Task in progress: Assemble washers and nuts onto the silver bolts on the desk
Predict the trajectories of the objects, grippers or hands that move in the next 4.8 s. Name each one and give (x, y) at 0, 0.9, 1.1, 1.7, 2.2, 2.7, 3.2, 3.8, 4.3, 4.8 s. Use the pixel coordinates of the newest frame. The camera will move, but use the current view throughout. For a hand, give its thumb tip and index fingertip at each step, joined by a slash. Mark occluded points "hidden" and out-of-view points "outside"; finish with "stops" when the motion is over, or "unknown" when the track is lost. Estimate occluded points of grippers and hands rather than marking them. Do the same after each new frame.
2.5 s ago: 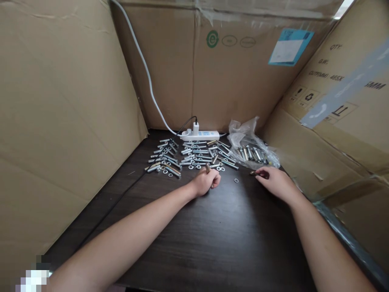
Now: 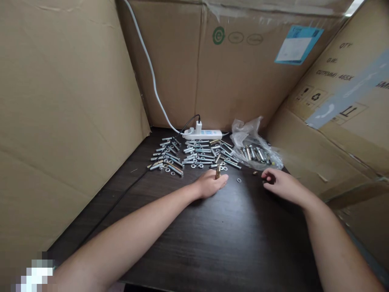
gold sleeved anchor bolt: (218, 173) (219, 174) (219, 174) (219, 174) (220, 174) (219, 174) (223, 178) stops
small metal washer: hidden hidden hidden hidden (262, 182) (258, 167) (227, 174) (226, 176) stops
right hand: (266, 185)/(263, 180) (262, 185)/(262, 182) (262, 186)/(263, 182) (264, 186)/(264, 182) (264, 186)/(259, 178) (257, 172)/(258, 171) (234, 177)/(226, 170) (232, 179)/(224, 170) (246, 169)/(239, 163) (252, 174)/(252, 173)

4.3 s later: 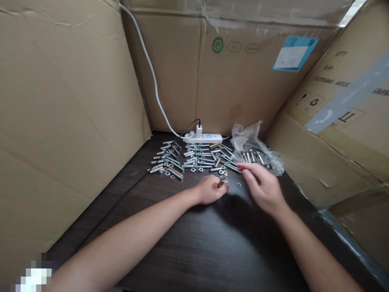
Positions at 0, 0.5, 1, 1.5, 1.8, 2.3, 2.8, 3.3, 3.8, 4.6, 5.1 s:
gold hex nut: hidden (254, 177) (230, 181) stops
left hand: (230, 186)/(216, 193) (230, 187)/(215, 192) (229, 189)/(218, 195) (230, 191)/(225, 197) (229, 193)/(219, 200) (228, 191)/(224, 196) (229, 193)/(228, 195) (229, 193)/(220, 198) stops
right hand: (245, 174)/(238, 168) (253, 179)/(252, 178) (233, 186)/(228, 180) (231, 186)/(225, 179) (228, 186)/(232, 186) (232, 188)/(227, 180) (232, 187)/(228, 181) (228, 188)/(236, 187) (230, 187)/(229, 182) (228, 188)/(235, 186) (231, 185)/(228, 182)

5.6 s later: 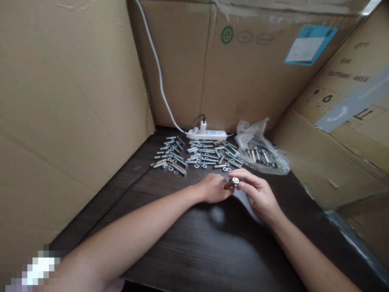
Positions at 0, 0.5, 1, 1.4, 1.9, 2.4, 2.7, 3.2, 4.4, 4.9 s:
right hand: (238, 183)/(231, 178) (234, 185)/(235, 176) (232, 185)/(237, 182) (238, 183)/(229, 179) (236, 185)/(234, 175) (231, 185)/(236, 182) (237, 184)/(228, 179) (231, 186)/(232, 178) stops

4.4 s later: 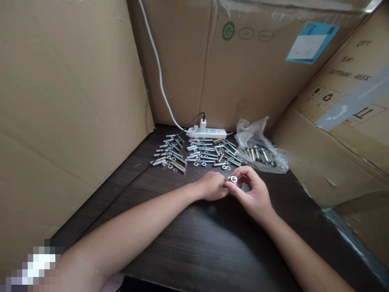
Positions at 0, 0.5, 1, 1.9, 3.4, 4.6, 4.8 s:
gold sleeved anchor bolt: (229, 182) (228, 181) (228, 182) (229, 182) (227, 179) (270, 159) (270, 154)
left hand: (230, 190)/(224, 194) (231, 189)/(227, 192) (230, 187)/(228, 192) (231, 189)/(223, 194) (230, 188)/(227, 191) (162, 155)/(160, 153) (159, 158)/(158, 156)
right hand: (228, 184)/(234, 180) (230, 182)/(232, 179) (235, 182)/(228, 178) (231, 183)/(235, 180) (228, 187)/(225, 181) (268, 160)/(268, 163) (267, 155)/(269, 157)

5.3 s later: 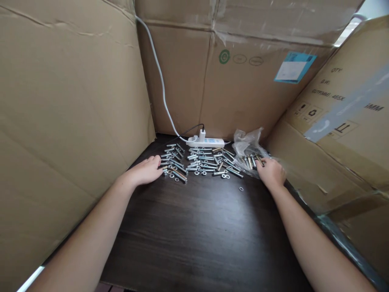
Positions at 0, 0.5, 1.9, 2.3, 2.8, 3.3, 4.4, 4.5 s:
silver bolt: (177, 174) (177, 174) (177, 174) (179, 181) (183, 186) (207, 197) (218, 185) (219, 185)
silver bolt sleeve: hidden hidden hidden hidden hidden (187, 193) (202, 174) (204, 175)
thin silver ring washer: (177, 179) (177, 179) (177, 179) (177, 179) (178, 185) (191, 196) stops
left hand: (162, 170)/(159, 168) (156, 174)/(159, 169) (160, 180)/(162, 179) (166, 181)/(166, 180) (172, 183)/(175, 183) (185, 194)/(184, 193) (198, 173)/(197, 173) (200, 174)/(197, 173)
right hand: (258, 162)/(261, 162) (261, 162)/(262, 165) (187, 185)/(191, 185) (187, 186)/(190, 186) (189, 189)/(192, 189) (216, 201)/(217, 203) (225, 193)/(224, 195) (226, 193)/(225, 195)

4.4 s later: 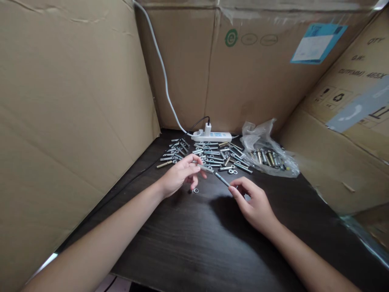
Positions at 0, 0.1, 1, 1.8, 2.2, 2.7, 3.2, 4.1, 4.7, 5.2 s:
silver bolt: (223, 180) (224, 180) (219, 184) (224, 188) (221, 188) (222, 189) (219, 188) (223, 183) (220, 187) (219, 188)
silver bolt sleeve: (206, 169) (208, 170) (204, 177) (209, 184) (214, 186) (218, 187) (217, 188) (225, 185) (223, 188) (222, 189)
thin silver ring washer: (196, 191) (196, 191) (196, 191) (196, 191) (196, 191) (196, 191) (196, 191) (196, 191) (197, 191) (186, 178)
left hand: (202, 167)/(201, 167) (203, 168)/(201, 167) (208, 181)/(211, 179) (212, 186)/(215, 183) (216, 189)/(218, 186) (218, 188)/(220, 186) (217, 193)/(225, 182) (194, 184)/(196, 182) (197, 194)/(200, 193) (199, 191)/(199, 192)
right hand: (231, 189)/(230, 191) (232, 189)/(231, 191) (229, 192)/(228, 194) (233, 193)/(230, 191) (229, 195)/(227, 192) (226, 196)/(225, 190) (224, 197)/(217, 187) (231, 189)/(228, 186) (228, 192)/(225, 190) (227, 192)/(224, 190)

